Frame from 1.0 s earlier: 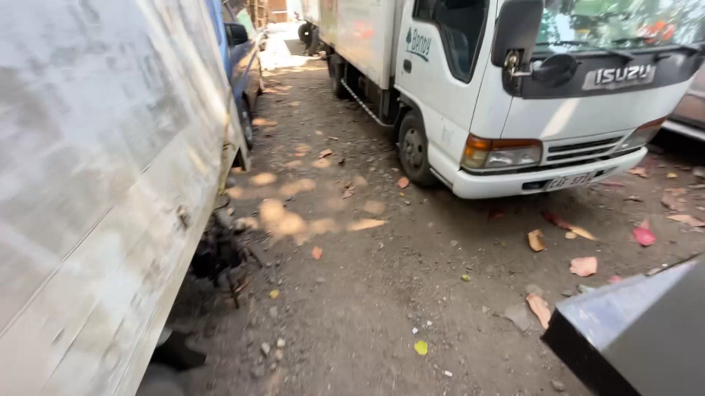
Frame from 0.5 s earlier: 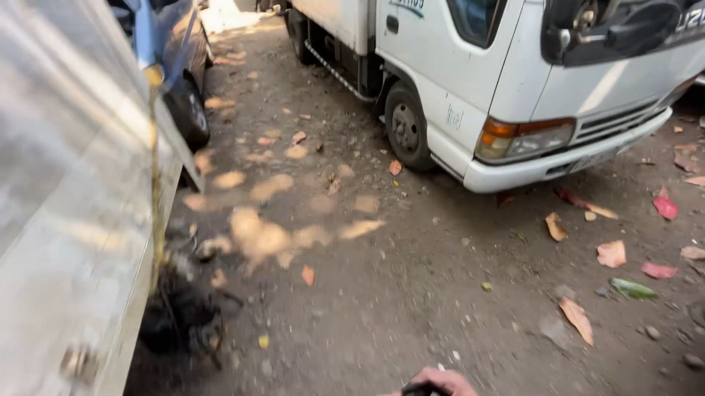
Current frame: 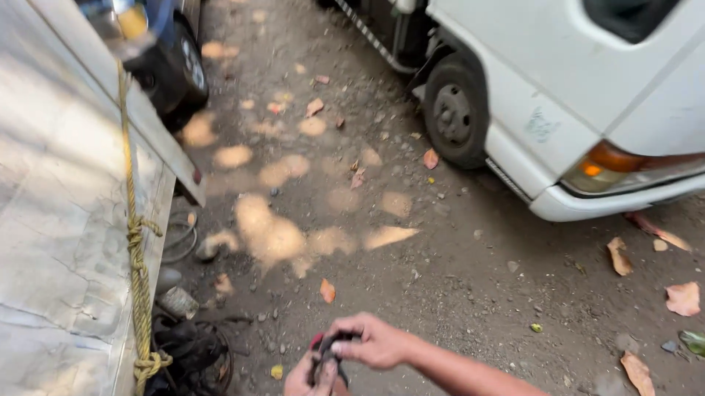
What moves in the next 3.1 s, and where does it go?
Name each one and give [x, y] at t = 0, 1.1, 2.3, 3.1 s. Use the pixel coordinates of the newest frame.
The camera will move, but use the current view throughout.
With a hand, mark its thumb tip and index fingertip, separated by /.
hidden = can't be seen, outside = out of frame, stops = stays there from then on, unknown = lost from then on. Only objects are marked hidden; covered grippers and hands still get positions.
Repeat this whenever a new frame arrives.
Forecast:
small dark metal part: [329, 352] [269, 58] outside outside
left hand: [327, 345]/[321, 324] [265, 66]/[267, 64] outside outside
right hand: [337, 348]/[325, 346] [269, 48]/[269, 55] outside outside

